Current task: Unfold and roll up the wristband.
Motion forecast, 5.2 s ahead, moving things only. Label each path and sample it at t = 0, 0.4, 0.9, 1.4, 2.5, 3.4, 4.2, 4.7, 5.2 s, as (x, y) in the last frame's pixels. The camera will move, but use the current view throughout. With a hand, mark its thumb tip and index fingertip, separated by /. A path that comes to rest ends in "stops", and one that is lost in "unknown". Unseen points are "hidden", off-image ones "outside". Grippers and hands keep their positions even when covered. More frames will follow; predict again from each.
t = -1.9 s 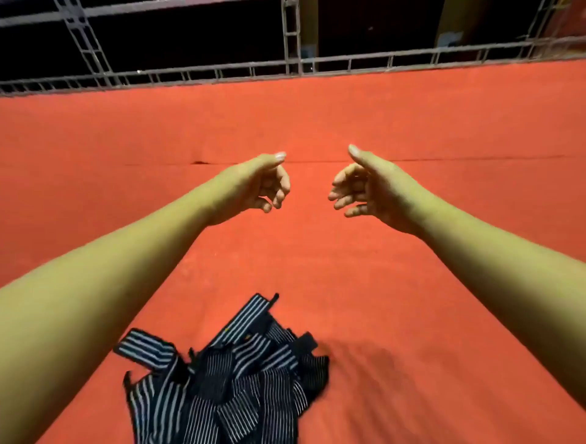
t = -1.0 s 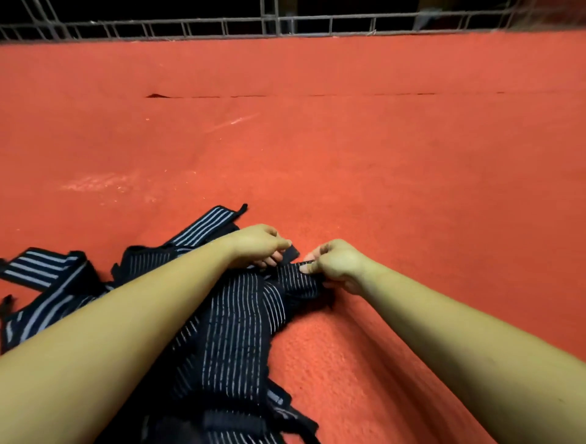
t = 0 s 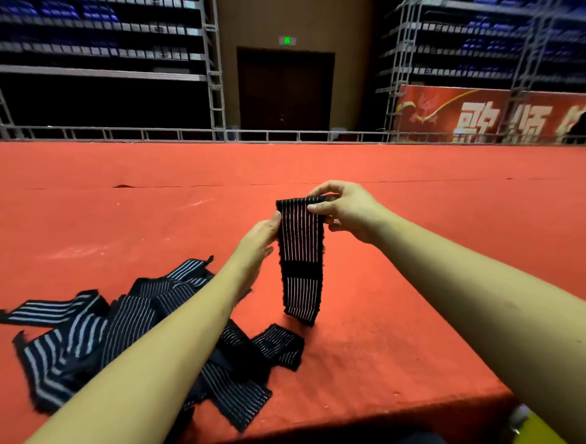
black thin-striped wristband: (301, 261) (309, 278) (331, 260) (343, 261) (335, 324) (345, 340) stops
black thin-striped wristband: (277, 346) (277, 346) (277, 346) (277, 346) (277, 346) (280, 343) (300, 298) (306, 301) (302, 312)
left hand: (282, 210)/(290, 221) (302, 230)/(311, 220) (326, 247)/(328, 238) (334, 302)/(338, 296) (333, 349)/(315, 356) (273, 341)/(259, 341) (260, 318)/(270, 323) (270, 298)/(274, 298) (292, 287)/(287, 280)
right hand: (310, 209)/(310, 200) (324, 218)/(319, 211) (321, 222)/(308, 206) (353, 204)/(352, 201) (313, 290)/(316, 279) (296, 340)/(299, 333) (355, 289)/(339, 283) (358, 320)/(357, 319) (300, 295)/(305, 300)

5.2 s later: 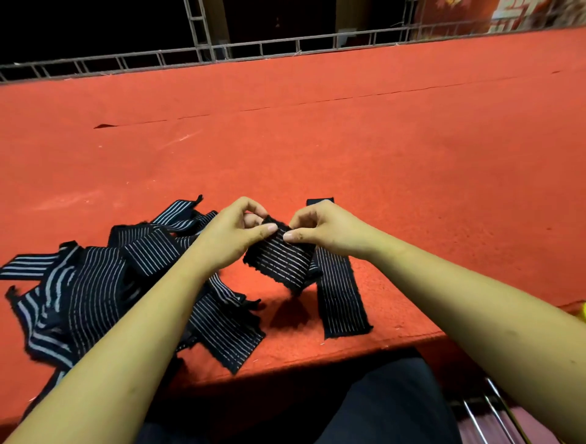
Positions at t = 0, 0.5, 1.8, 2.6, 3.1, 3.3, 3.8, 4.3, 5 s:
black thin-striped wristband: (340, 284) (340, 284) hidden hidden (343, 314) (344, 320) (345, 314) stops
black thin-striped wristband: (284, 256) (287, 239) (333, 256) (332, 238) (332, 261) (330, 275) (335, 267) (340, 262) (333, 255)
left hand: (275, 226)/(268, 219) (295, 226)/(298, 216) (342, 292)/(319, 286) (336, 288)/(319, 288) (300, 236)/(318, 245) (315, 250)/(323, 259) (313, 235)/(327, 244) (324, 242)/(333, 230) (316, 241)/(324, 225)
right hand: (284, 236)/(290, 241) (294, 193)/(287, 189) (322, 191)/(325, 190) (339, 155)/(337, 159) (346, 240)/(347, 226) (343, 256)/(338, 251) (344, 247)/(339, 242) (349, 243)/(344, 230) (346, 242)/(341, 217)

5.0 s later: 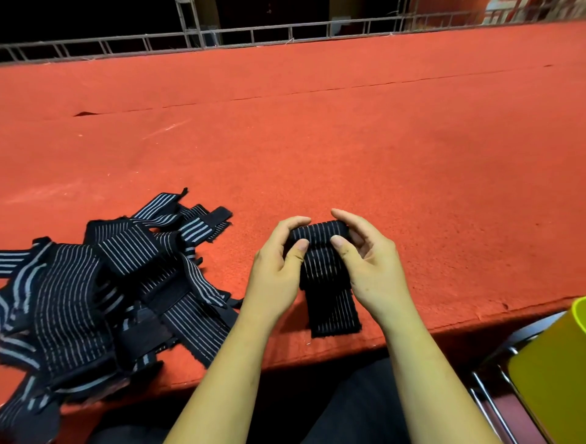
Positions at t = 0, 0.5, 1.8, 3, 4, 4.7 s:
black thin-striped wristband: (332, 313) (331, 314) (330, 320) (320, 265) (325, 254) (327, 251)
left hand: (303, 239)/(312, 222) (302, 236)/(309, 221) (316, 230)/(319, 216) (315, 240)/(316, 214) (314, 253)/(314, 234) (317, 268)/(321, 256)
right hand: (334, 240)/(330, 213) (330, 243)/(328, 214) (343, 240)/(341, 218) (339, 227)/(331, 216) (338, 248)/(342, 214) (338, 254)/(337, 233)

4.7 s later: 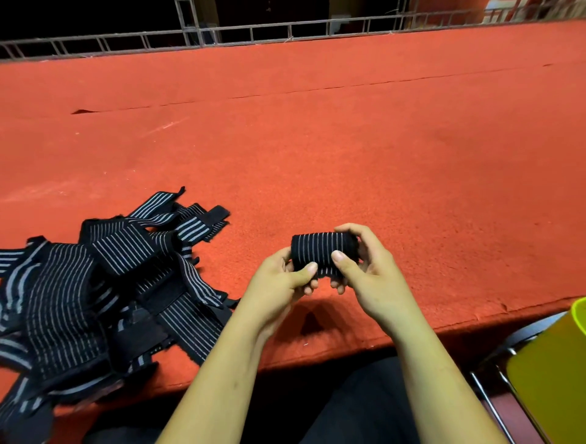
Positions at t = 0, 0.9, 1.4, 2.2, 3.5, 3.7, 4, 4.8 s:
black thin-striped wristband: (324, 252) (309, 202) (302, 199) stops
black thin-striped wristband: (324, 252) (309, 202) (302, 199) stops
black wristband with wide grey stripes: (199, 286) (199, 286) (202, 281) (207, 273) (267, 207) (247, 182) (291, 244) (301, 278)
left hand: (315, 268)/(319, 256) (302, 212)/(303, 196) (268, 209)/(271, 208) (207, 290)/(206, 269) (241, 261)/(244, 258) (222, 215)/(232, 216) (278, 263)/(287, 268) (288, 271)/(270, 256)
right hand: (336, 255)/(335, 233) (318, 206)/(318, 196) (303, 210)/(315, 185) (230, 273)/(231, 275) (313, 123)/(328, 126) (328, 128)/(340, 127) (308, 157)/(324, 150) (286, 190)/(283, 188)

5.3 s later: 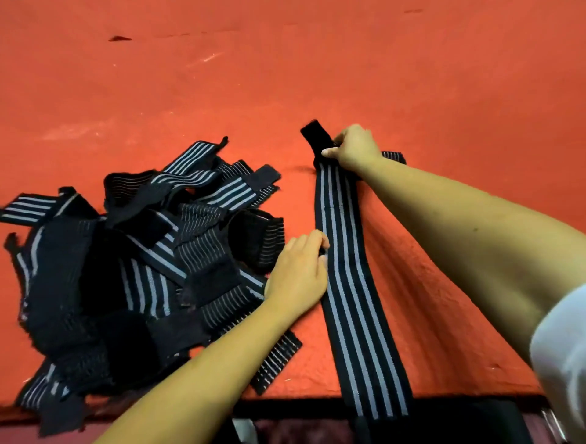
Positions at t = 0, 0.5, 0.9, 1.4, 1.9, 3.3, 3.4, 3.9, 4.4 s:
black thin-striped wristband: (394, 158) (394, 158) (377, 168) (396, 168) stops
black thin-striped wristband: (394, 158) (394, 158) (377, 168) (396, 168) stops
black wristband with wide grey stripes: (350, 279) (353, 281) (358, 305) stops
long black thin-striped wristband: (256, 240) (256, 240) (256, 240) (256, 240) (271, 225) (368, 276) (360, 280) (374, 259) (392, 313)
left hand: (323, 255)/(325, 248) (338, 252)/(327, 243) (343, 257)/(330, 232) (318, 251)/(323, 242) (265, 256)/(259, 238) (267, 257)/(257, 268) (248, 253)/(238, 264) (322, 194)/(337, 205) (329, 215)/(344, 217)
right hand: (322, 152)/(332, 151) (346, 154)/(354, 143) (396, 168)/(382, 153) (323, 203)/(322, 195) (301, 206)/(304, 224) (358, 229)/(369, 236) (382, 205)/(383, 210) (375, 218)/(367, 223) (341, 265)/(334, 231)

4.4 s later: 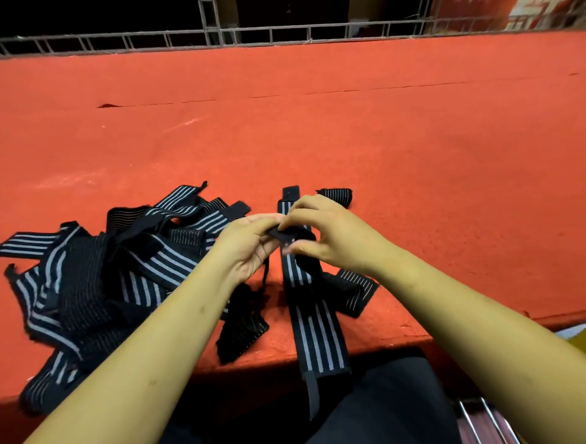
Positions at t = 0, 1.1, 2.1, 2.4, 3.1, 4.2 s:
long black thin-striped wristband: (316, 270) (363, 290) (350, 315) stops
black thin-striped wristband: (242, 328) (242, 328) (242, 328) (234, 303) (251, 278) (244, 232)
left hand: (280, 222)/(290, 222) (364, 318)/(350, 263) (329, 286)/(332, 276) (242, 270)/(216, 250) (255, 250)/(257, 245) (230, 213)/(233, 211)
right hand: (286, 246)/(281, 227) (352, 206)/(354, 204) (330, 247)/(326, 240) (258, 272)/(271, 243) (267, 242)/(260, 239) (274, 223)/(246, 250)

